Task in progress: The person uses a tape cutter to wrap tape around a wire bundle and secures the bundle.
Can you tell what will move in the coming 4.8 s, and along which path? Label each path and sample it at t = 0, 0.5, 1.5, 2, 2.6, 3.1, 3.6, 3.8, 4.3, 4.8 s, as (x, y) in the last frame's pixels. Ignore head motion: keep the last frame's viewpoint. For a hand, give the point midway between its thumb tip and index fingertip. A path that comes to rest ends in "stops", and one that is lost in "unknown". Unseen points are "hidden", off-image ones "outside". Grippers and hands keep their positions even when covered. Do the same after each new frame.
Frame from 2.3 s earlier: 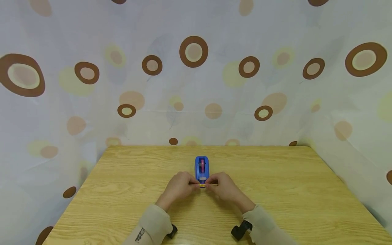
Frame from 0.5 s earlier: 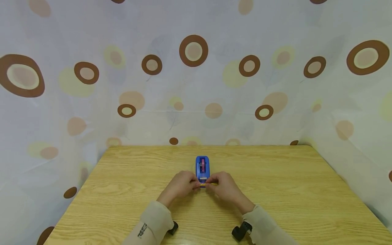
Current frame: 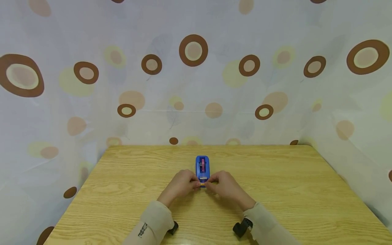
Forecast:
left hand: (204, 183) (205, 182) (205, 182) (205, 182) (205, 176) (206, 172) (206, 173) stops

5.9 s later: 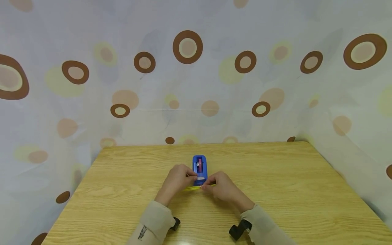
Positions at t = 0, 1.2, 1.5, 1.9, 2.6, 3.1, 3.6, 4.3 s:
yellow wire bundle: (198, 188) (200, 177) (201, 177) (202, 175) (203, 174) (203, 175) (204, 179) (202, 180)
left hand: (202, 175) (202, 175) (203, 176) (205, 175) (205, 177) (205, 176) (206, 181) (205, 180)
right hand: (207, 185) (207, 176) (207, 175) (207, 173) (208, 172) (207, 173) (210, 177) (208, 179)

